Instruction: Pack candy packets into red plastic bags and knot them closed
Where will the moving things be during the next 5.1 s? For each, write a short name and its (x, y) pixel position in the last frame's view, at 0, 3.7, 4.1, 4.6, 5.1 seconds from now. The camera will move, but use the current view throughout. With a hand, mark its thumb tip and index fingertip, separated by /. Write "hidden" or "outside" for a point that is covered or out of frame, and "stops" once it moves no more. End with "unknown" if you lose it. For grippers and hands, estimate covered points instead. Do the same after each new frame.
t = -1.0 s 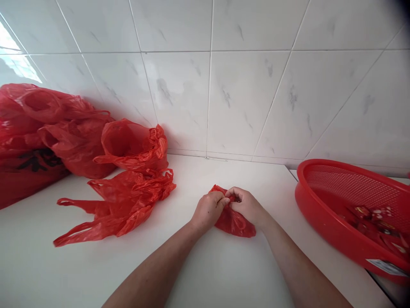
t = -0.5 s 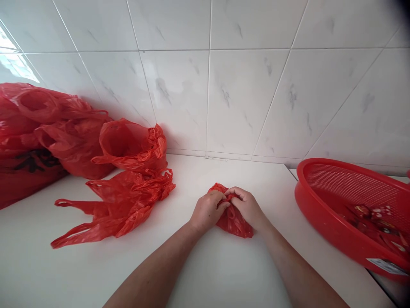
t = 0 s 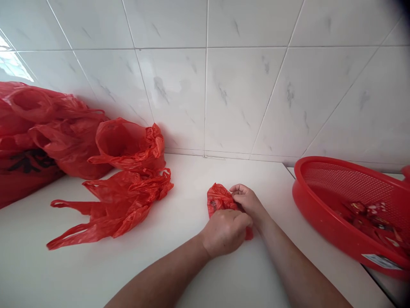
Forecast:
red plastic bag with handles: (119, 214) (124, 214) (118, 220) (123, 219) (74, 191)
left hand: (237, 224)/(246, 230) (135, 181)/(143, 179) (134, 193)/(131, 187) (129, 227)/(122, 227) (29, 154)/(63, 159)
right hand: (233, 199)/(231, 193) (237, 191)/(234, 192) stops

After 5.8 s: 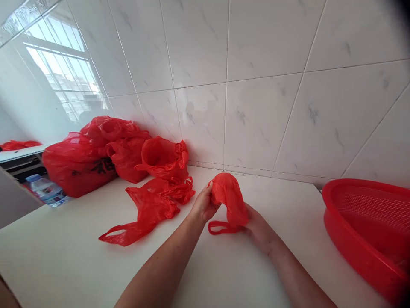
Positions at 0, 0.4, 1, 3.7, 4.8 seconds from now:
red plastic bag with handles: (230, 198) (231, 199) (240, 212) (243, 211) (244, 209)
left hand: (215, 182)/(215, 184) (205, 186)/(205, 190) (247, 222)/(235, 194) (216, 211)/(223, 203) (224, 204)/(236, 195)
right hand: (235, 214)/(235, 208) (263, 199)/(266, 208) (252, 208)/(254, 212) (254, 206)/(249, 205) (256, 220)/(249, 215)

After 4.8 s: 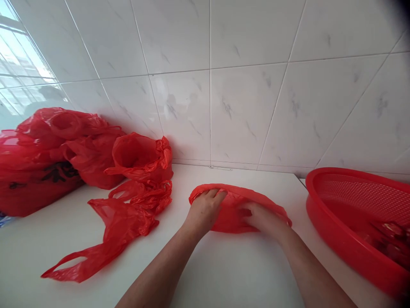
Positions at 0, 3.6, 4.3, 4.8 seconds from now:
red plastic bag with handles: (234, 208) (235, 216) (244, 217) (232, 219)
handful of red candy packets: hidden (387, 236) (344, 213) (269, 216)
left hand: (214, 205)/(225, 194) (202, 209)/(197, 194) (208, 215)/(202, 201) (201, 208)/(202, 203)
right hand: (247, 217)/(239, 213) (396, 255)/(374, 238) (330, 194)/(311, 183) unknown

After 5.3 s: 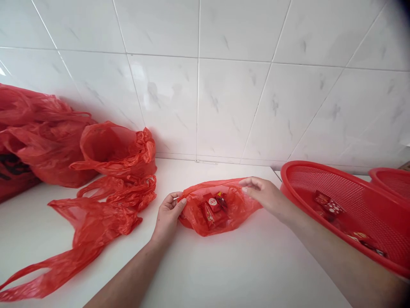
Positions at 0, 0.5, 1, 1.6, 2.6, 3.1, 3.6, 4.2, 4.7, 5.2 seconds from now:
red plastic bag with handles: (217, 207) (218, 206) (228, 175) (217, 185) (220, 210) (218, 221) (219, 231) (222, 234) stops
left hand: (186, 199)/(185, 196) (183, 181)/(182, 179) (192, 135)/(188, 117) (210, 203)/(203, 175) (201, 197)/(206, 193) (198, 195)/(200, 198) (212, 199)/(211, 204) (213, 200)/(218, 191) (209, 197)/(215, 207) (220, 205)/(223, 208)
right hand: (244, 188)/(240, 185) (253, 193)/(256, 197) (281, 153)/(282, 157) (230, 190)/(230, 177) (244, 184)/(245, 188) (242, 186)/(224, 194) unknown

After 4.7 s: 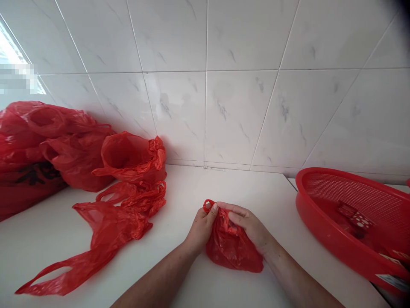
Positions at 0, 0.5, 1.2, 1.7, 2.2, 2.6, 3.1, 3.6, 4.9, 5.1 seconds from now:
red plastic bag with handles: (232, 243) (232, 243) (233, 236) (227, 214) (223, 217) (223, 219) (230, 219) (230, 223) (229, 220) (227, 223)
left hand: (217, 205)/(224, 216) (229, 214)/(232, 217) (219, 208)/(225, 206) (203, 199)/(206, 193) (229, 243)/(223, 201) (218, 217)/(217, 223) (223, 218)/(218, 199) (211, 202)/(211, 214) (208, 199)/(214, 201) (208, 198)/(211, 200)
right hand: (231, 212)/(219, 206) (230, 216)/(226, 214) (241, 204)/(237, 199) (257, 197)/(257, 191) (224, 234)/(223, 199) (224, 221)/(220, 211) (241, 202)/(235, 196) (256, 198)/(257, 196) (239, 198)/(231, 198) (232, 206)/(221, 203)

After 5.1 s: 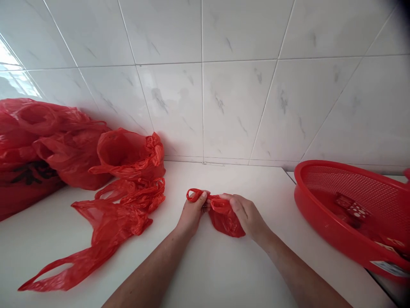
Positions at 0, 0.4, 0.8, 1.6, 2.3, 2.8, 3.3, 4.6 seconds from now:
red plastic bag with handles: (226, 216) (231, 219) (232, 222) (230, 229) (229, 227) (231, 227) (231, 221) (230, 217)
left hand: (207, 193)/(210, 195) (234, 218)/(236, 204) (226, 214)/(227, 209) (225, 211)/(226, 212) (221, 215)/(220, 220) (222, 214)/(225, 219) (228, 226)/(238, 230) (213, 218)/(222, 212)
right hand: (231, 200)/(220, 198) (227, 208)/(220, 209) (228, 202)/(226, 206) (226, 210)/(232, 212) (230, 215)/(225, 210) (233, 211)/(224, 211) (233, 208)/(233, 204) (243, 195)/(243, 198)

